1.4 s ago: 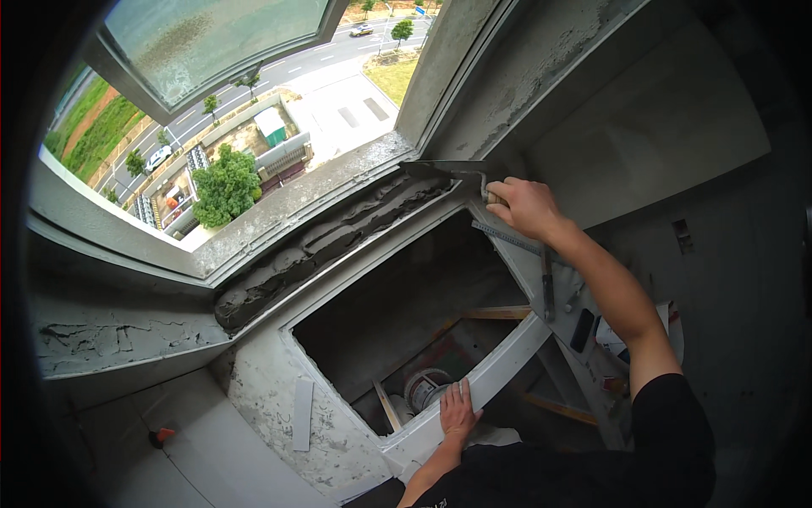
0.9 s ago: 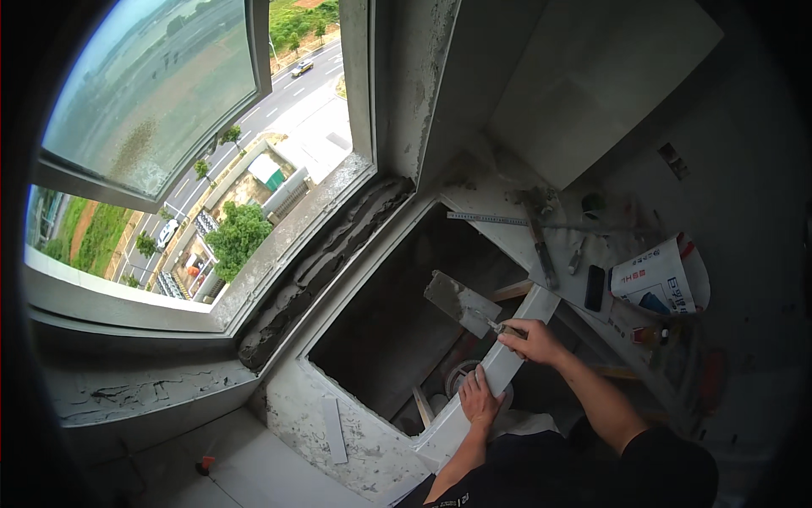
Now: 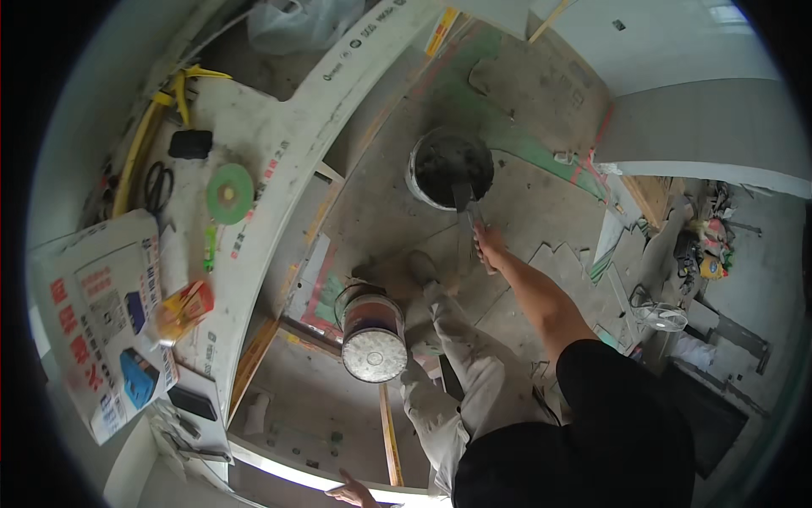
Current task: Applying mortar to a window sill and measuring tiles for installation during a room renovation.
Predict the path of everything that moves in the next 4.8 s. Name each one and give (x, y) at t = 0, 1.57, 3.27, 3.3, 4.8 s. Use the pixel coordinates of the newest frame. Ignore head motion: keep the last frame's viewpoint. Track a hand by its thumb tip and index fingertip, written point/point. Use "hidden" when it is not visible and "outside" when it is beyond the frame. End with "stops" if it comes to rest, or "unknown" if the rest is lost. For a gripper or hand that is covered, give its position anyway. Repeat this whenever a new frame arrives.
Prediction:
metal trowel: (468, 226) (351, 370) (299, 501) (298, 499) (317, 458)
left hand: (334, 470)/(317, 492) (351, 467)/(335, 490) (349, 462)/(325, 483) (349, 463)/(325, 484) (356, 475)/(342, 492)
right hand: (469, 226)/(471, 242) (370, 368)/(388, 366) (325, 503)/(319, 492) (324, 501)/(318, 489) (335, 458)/(344, 448)

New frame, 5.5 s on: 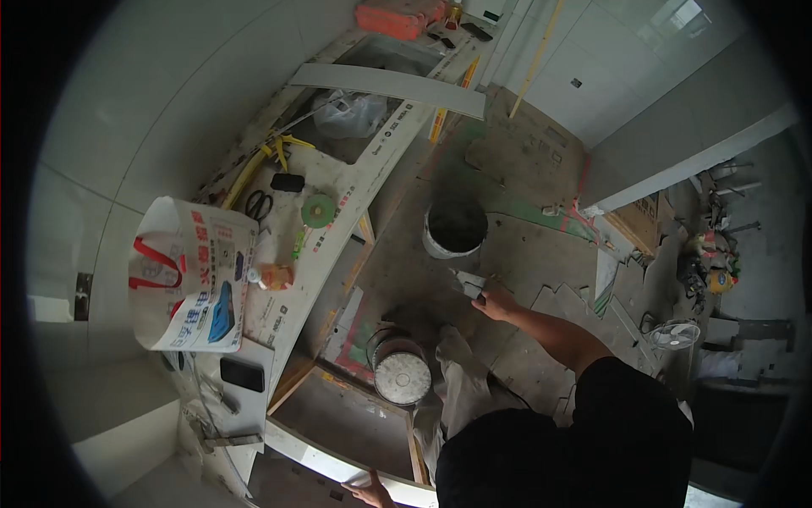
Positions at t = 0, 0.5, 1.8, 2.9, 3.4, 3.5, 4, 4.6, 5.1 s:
metal trowel: (471, 284) (453, 235) (259, 479) (311, 431) (365, 372) (377, 359) (494, 258) (454, 225) (454, 225)
measuring tape strip: (296, 123) (296, 123) (296, 123) (296, 123) (296, 123) (296, 123) (296, 123) (296, 123) (270, 157)
left hand: (367, 468)/(337, 481) (356, 476)/(346, 492) (368, 457)/(347, 476) (370, 461)/(348, 476) (369, 458)/(345, 479) (364, 462)/(343, 481) (374, 432)/(349, 436) (409, 315)/(402, 310) (312, 129)/(307, 120)
right hand: (469, 302)/(481, 300) (455, 241)/(462, 238) outside (335, 507)/(331, 495) (394, 431)/(402, 411) (411, 407)/(418, 387) (511, 276)/(520, 274) (501, 229)/(504, 232) (482, 177)/(482, 182)

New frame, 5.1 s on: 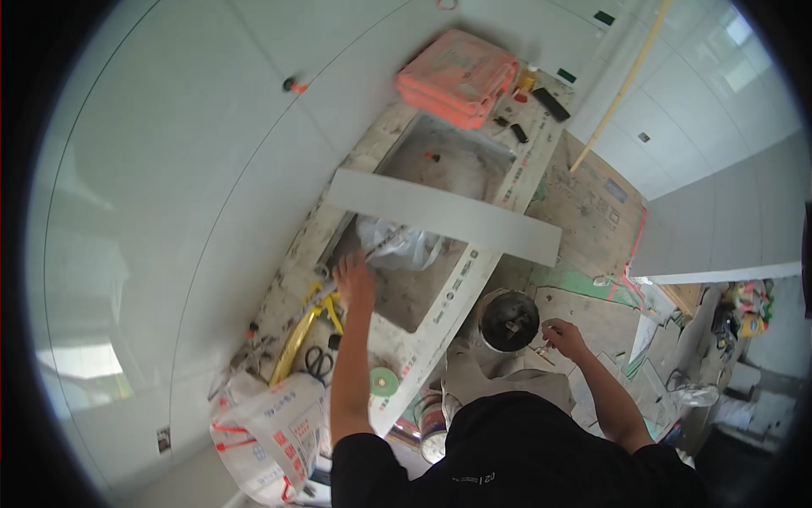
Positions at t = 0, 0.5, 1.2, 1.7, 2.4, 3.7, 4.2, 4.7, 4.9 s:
measuring tape strip: (324, 291) (408, 316) (597, 306) (594, 342) (610, 196) (564, 157) (560, 157) (563, 152) (565, 149)
left hand: (368, 272)/(360, 260) (417, 317)/(418, 307) (575, 334)/(562, 338) (563, 377)/(551, 381) (543, 305)/(524, 318) (542, 266)/(526, 276) (545, 265)/(528, 275) (540, 265)/(522, 281) (536, 233)/(510, 259)
right hand: (545, 330)/(544, 329) (555, 345)/(553, 347) (631, 248)/(623, 258) (634, 243)/(627, 254) (602, 190)/(595, 195) (558, 153)/(557, 157) (554, 153)/(555, 158) (558, 147)/(557, 151) (570, 141)/(568, 144)

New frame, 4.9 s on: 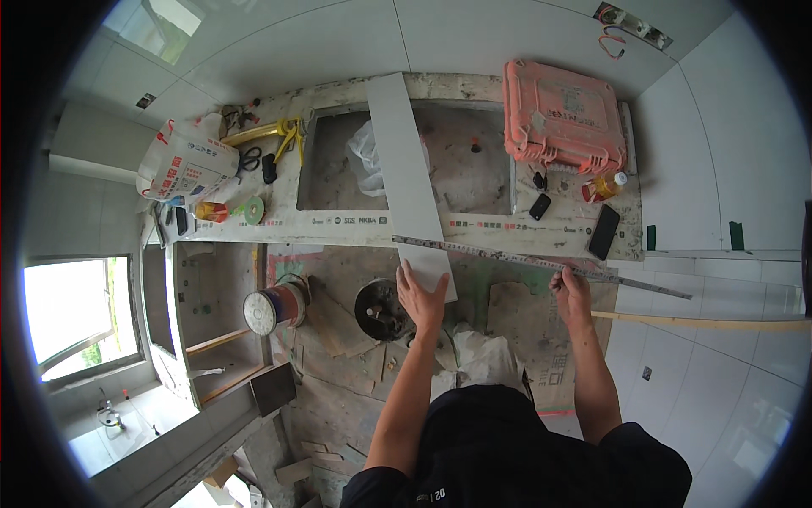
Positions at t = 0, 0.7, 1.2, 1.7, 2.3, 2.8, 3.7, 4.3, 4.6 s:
measuring tape strip: (546, 263) (547, 279) (542, 282) (533, 284) (557, 279) (548, 261) (544, 258) stops
long gray tile plank: (409, 182) (407, 178) (396, 183) (352, 197) (348, 200) stops
left hand: (444, 277)/(403, 261) (448, 253)/(401, 236) (429, 257)/(384, 238) (385, 267)/(346, 249) (378, 268)/(351, 255) (414, 299)/(405, 293) (411, 300)/(406, 292) (422, 302)/(409, 291) (422, 303)/(411, 291)
right hand: (567, 270)/(563, 269) (569, 280)/(566, 279) (567, 284)/(564, 285) (556, 286)/(555, 285) (565, 276)/(561, 279) (551, 257)/(547, 262) stops

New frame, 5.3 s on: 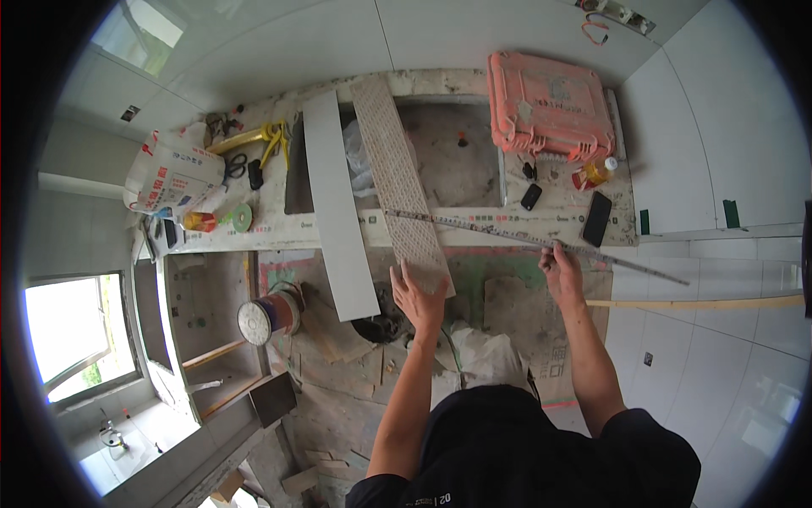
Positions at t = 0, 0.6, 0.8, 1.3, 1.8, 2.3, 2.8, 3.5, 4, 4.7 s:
measuring tape strip: (539, 241) (534, 260) (532, 256) (514, 260) (513, 264) (535, 266) (539, 261) (543, 280) stops
long gray tile plank with patterned back: (397, 182) (384, 177) (385, 178) (406, 206) (409, 204) (417, 201) stops
left hand: (441, 279)/(397, 261) (436, 267)/(390, 248) (432, 285)/(390, 263) (391, 316)/(431, 275) (384, 298)/(423, 258) (408, 288)/(427, 286) (404, 296)/(418, 292) (408, 312)/(421, 309) (404, 313)/(413, 311) (405, 313)/(411, 310)
right hand: (555, 244)/(547, 244) (556, 262)/(552, 262) (559, 257)/(553, 259) (568, 251)/(563, 248) (562, 258)/(557, 256) (553, 263)/(548, 266) (550, 258)/(545, 263) (552, 276)/(547, 279) stops

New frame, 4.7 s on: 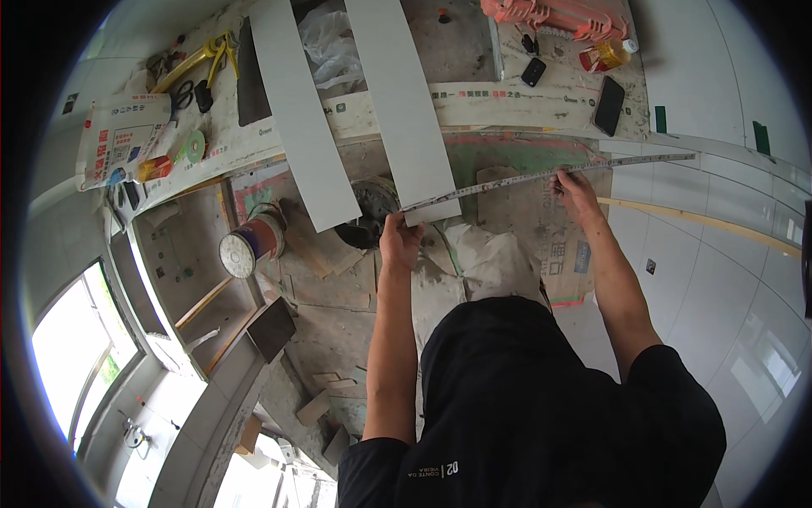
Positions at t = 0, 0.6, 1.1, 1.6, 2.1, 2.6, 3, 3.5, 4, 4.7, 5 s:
measuring tape strip: (549, 174) (550, 174) (551, 175) (560, 183) (563, 162) outside outside outside stops
left hand: (396, 211)/(403, 207) (396, 211)/(402, 208) (396, 211)/(403, 208) (394, 212)/(401, 204) (353, 159)/(361, 150) (335, 20)/(334, 18) outside outside stops
right hand: (561, 170)/(557, 170) (559, 172)/(556, 172) (561, 173)/(557, 172) (565, 179)/(560, 178) (575, 161)/(570, 158) outside outside outside stops

